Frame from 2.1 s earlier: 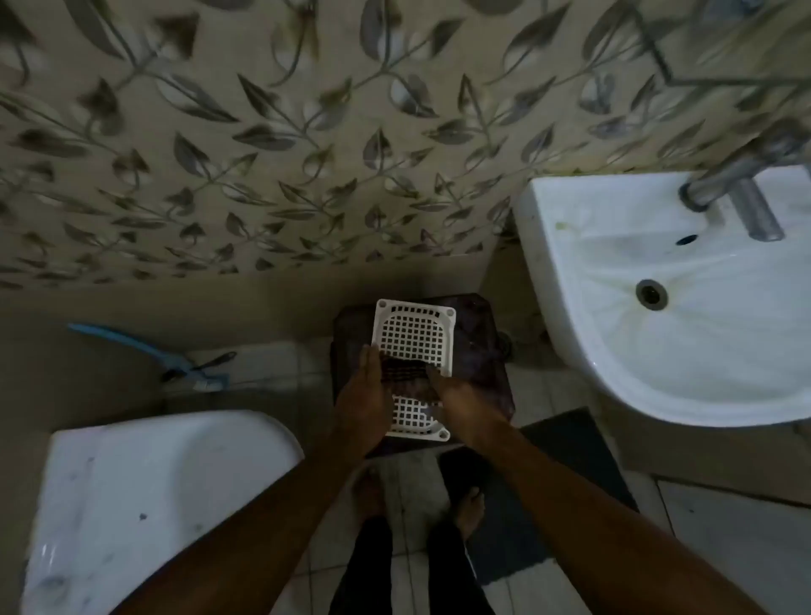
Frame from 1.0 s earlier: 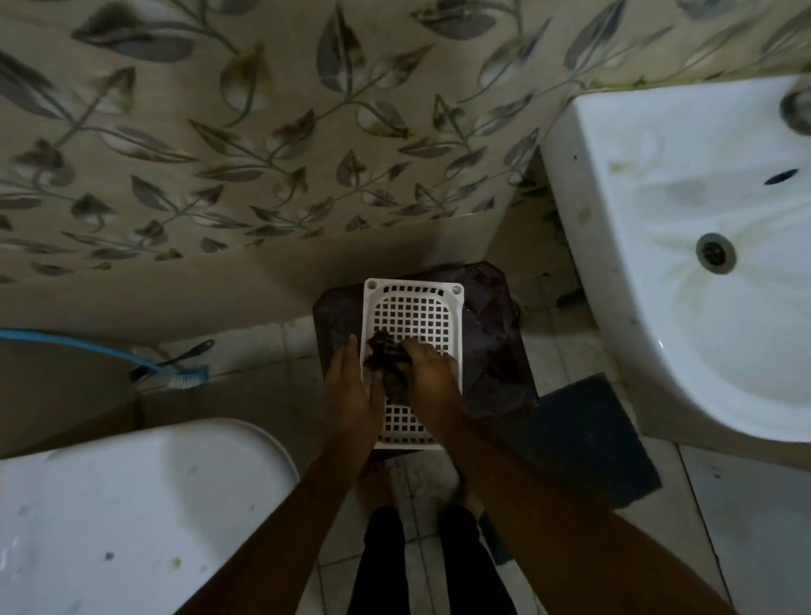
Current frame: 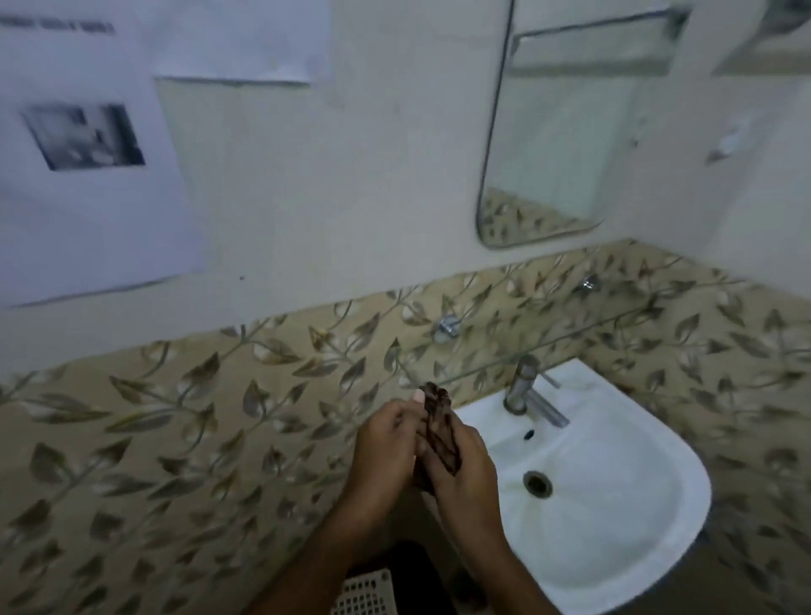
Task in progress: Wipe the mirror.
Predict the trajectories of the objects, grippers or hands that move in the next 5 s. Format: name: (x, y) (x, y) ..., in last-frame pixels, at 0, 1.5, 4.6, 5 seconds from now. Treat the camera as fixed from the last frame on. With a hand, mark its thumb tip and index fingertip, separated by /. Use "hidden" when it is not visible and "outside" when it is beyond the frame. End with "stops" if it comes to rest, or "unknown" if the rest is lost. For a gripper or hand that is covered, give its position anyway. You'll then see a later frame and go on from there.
dark brown patterned rag: (436, 429) (548, 152) (629, 95) (539, 23)
left hand: (427, 396)/(431, 424) (521, 108)/(514, 109) unknown
right hand: (425, 438)/(428, 409) (540, 169)/(563, 146) (635, 86)/(636, 91) (539, 43)/(560, 7)

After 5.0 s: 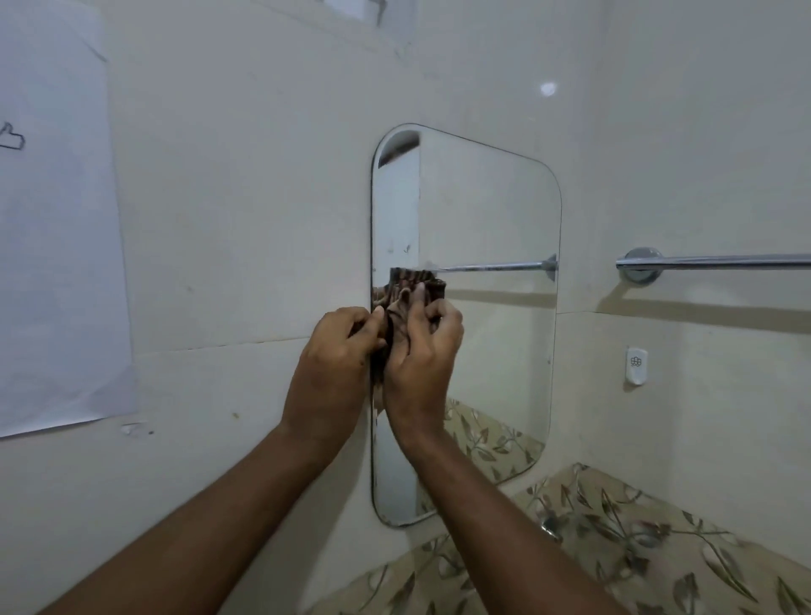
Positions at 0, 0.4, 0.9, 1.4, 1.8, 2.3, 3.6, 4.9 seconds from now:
dark brown patterned rag: (411, 297) (409, 288) (544, 288) (441, 236) (401, 238) (537, 241) (450, 151) (400, 196)
left hand: (381, 323)/(379, 322) (382, 273)/(380, 263) (378, 274)/(378, 258) (392, 261)/(385, 253) (366, 222)/(371, 212) (362, 209)/(377, 199) (366, 170)/(379, 167) (372, 215)/(372, 210)
right hand: (413, 315)/(430, 283) (418, 303)/(419, 274) (554, 284)/(551, 294) (444, 246)/(450, 226) (412, 267)/(409, 219) (542, 234)/(541, 244) (448, 170)/(459, 137) (403, 227)/(409, 185)

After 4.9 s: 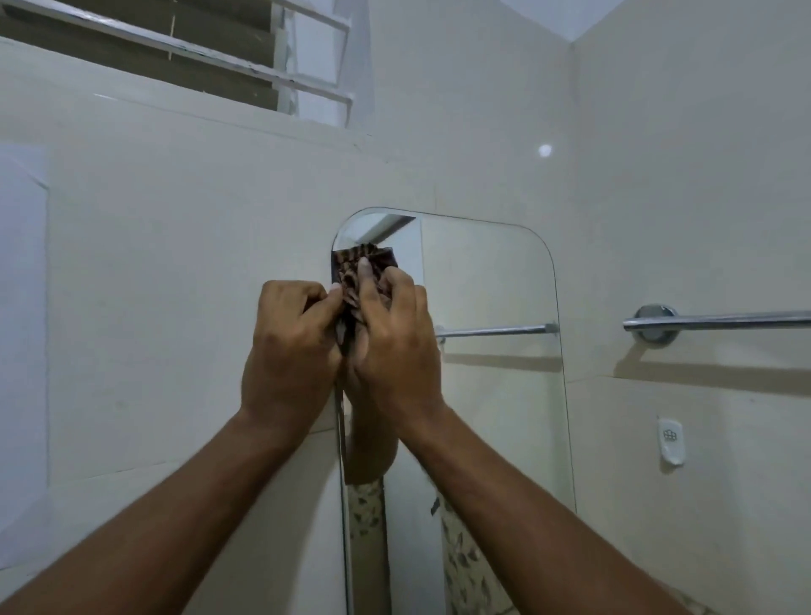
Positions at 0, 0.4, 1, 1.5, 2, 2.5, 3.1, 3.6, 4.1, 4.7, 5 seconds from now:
dark brown patterned rag: (362, 276) (533, 283) (444, 286) (365, 322) (528, 329) (512, 364) (361, 378) (506, 367) (553, 404) (361, 438) (418, 449)
left hand: (329, 300)/(332, 293) (327, 296)/(333, 298) (325, 301)/(331, 298) (321, 339)/(325, 343) (331, 348)/(331, 337) (328, 345)/(330, 338) (316, 398)/(319, 391) (334, 396)/(330, 381) (327, 394)/(322, 382) (322, 429)/(325, 422) (330, 452)/(333, 439)
right hand: (366, 308)/(373, 264) (536, 287)/(538, 289) (443, 294)/(455, 282) (362, 356)/(370, 311) (534, 325)/(535, 333) (521, 363)/(518, 371) (363, 416)/(368, 368) (505, 368)/(512, 357) (549, 406)/(550, 408) (358, 480)/(364, 430) (421, 487)/(426, 436)

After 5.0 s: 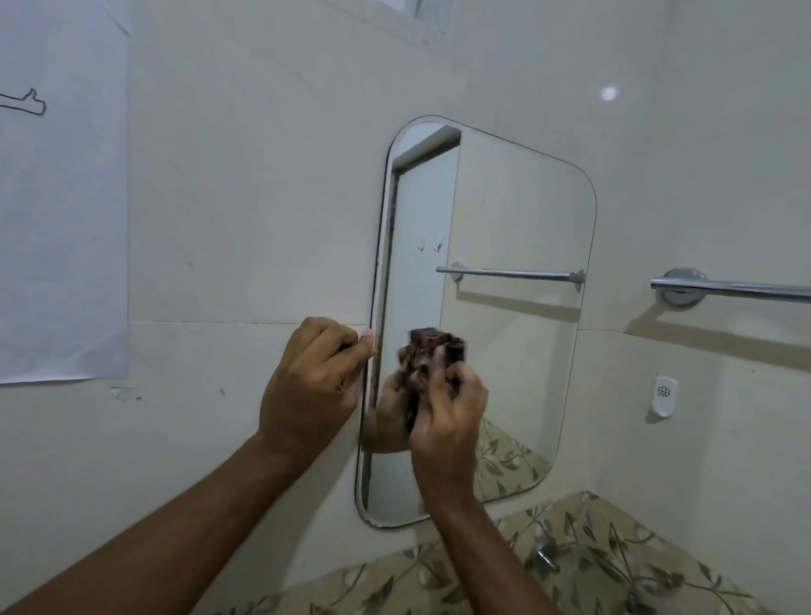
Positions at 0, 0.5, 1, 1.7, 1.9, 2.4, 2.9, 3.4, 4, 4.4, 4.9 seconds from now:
dark brown patterned rag: (435, 359) (555, 361) (463, 367) (462, 393) (523, 404) (498, 443) (385, 449) (488, 444) (551, 454) (455, 399) (386, 375)
left hand: (361, 343)/(364, 334) (362, 347)/(361, 331) (361, 342)/(361, 339) (361, 382)/(358, 370) (352, 384)/(350, 370) (361, 382)/(357, 372) (355, 450)/(357, 428) (354, 453)/(359, 430) (352, 450)/(359, 430) (351, 448)/(359, 426) (353, 356)/(359, 341)
right hand: (432, 391)/(444, 348) (555, 363)/(565, 359) (458, 377)/(475, 360) (456, 424)/(473, 386) (520, 412)/(533, 400) (496, 442)/(500, 440) (382, 488)/(393, 439) (490, 467)/(503, 435) (560, 447)/(561, 451) (454, 417)/(460, 408) (384, 413)/(390, 367)

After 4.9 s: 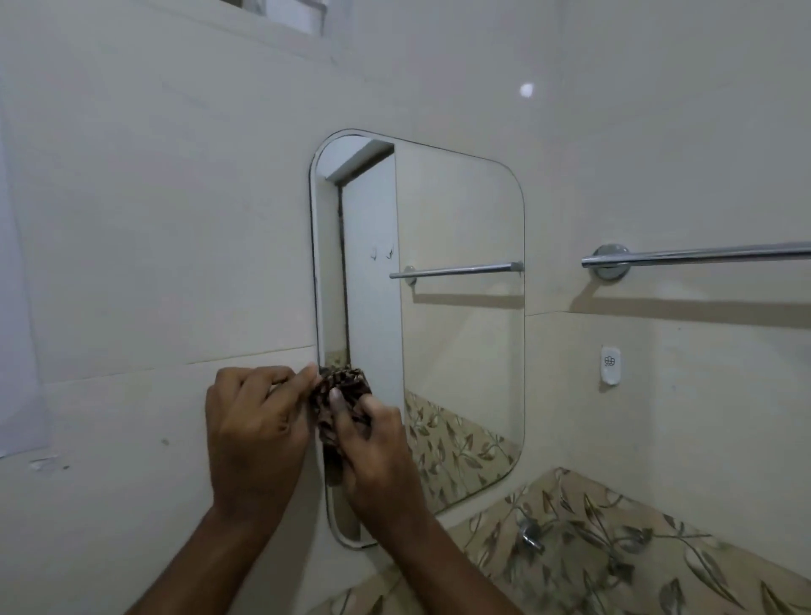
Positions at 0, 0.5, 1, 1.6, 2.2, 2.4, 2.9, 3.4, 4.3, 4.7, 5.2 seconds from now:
dark brown patterned rag: (341, 393) (502, 346) (513, 326) (344, 253) (354, 237) (427, 256) (512, 231) (411, 161) (377, 203) (340, 242) (331, 357)
left hand: (302, 380)/(307, 364) (307, 369)/(308, 364) (309, 365)/(307, 364) (308, 243)/(305, 241) (308, 245)/(307, 243) (310, 245)/(304, 243) (307, 247)/(305, 247) (308, 251)/(307, 249) (305, 250)/(306, 251) (292, 249)/(296, 253) (304, 358)/(304, 350)
right hand: (345, 432)/(343, 385) (504, 356)/(509, 350) (513, 324)/(521, 323) (343, 283)/(354, 241) (356, 262)/(362, 223) (432, 263)/(435, 251) (515, 227)/(514, 226) (411, 161)/(411, 127) (385, 225)/(382, 178) (348, 267)/(344, 222) (335, 384)/(336, 339)

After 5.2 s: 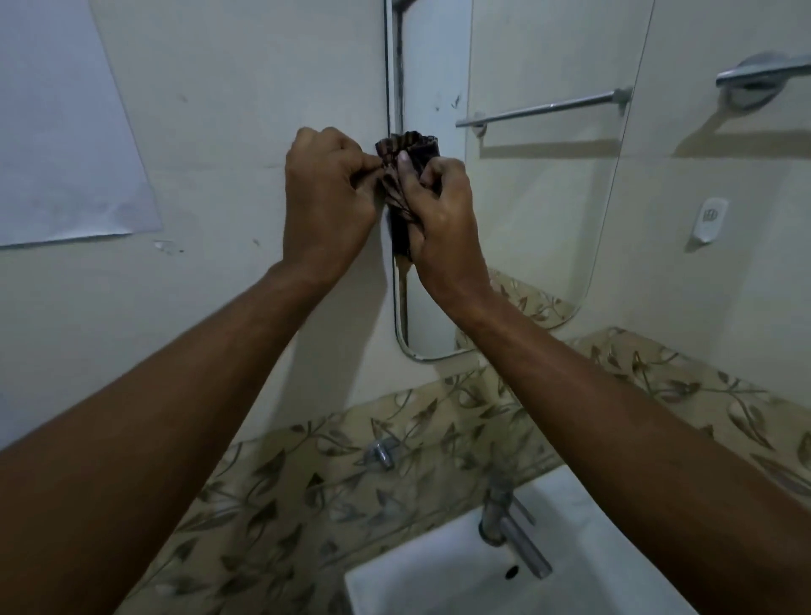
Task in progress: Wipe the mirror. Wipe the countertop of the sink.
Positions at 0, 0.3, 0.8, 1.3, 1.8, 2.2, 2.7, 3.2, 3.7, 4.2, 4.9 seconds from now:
dark brown patterned rag: (405, 171) (406, 212) (407, 303) (402, 482) (329, 477) (314, 485) (423, 450) (427, 450) (365, 469) (441, 441) (490, 421)
left hand: (380, 167)/(379, 160) (383, 222)/(381, 212) (374, 305)/(381, 311) (348, 475)/(356, 465) (300, 506)/(322, 501) (290, 503)/(304, 492) (329, 513)/(331, 495) (321, 516)/(326, 493) (329, 498)/(342, 481) (360, 504)/(369, 485) (411, 467)/(418, 445)
right hand: (409, 200)/(411, 153) (416, 229)/(408, 193) (415, 329)/(407, 287) (386, 475)/(371, 460) (324, 514)/(318, 481) (323, 521)/(307, 479) (437, 481)/(422, 444) (441, 476)/(429, 452) (370, 517)/(364, 483) (447, 471)/(443, 444) (499, 448)/(495, 426)

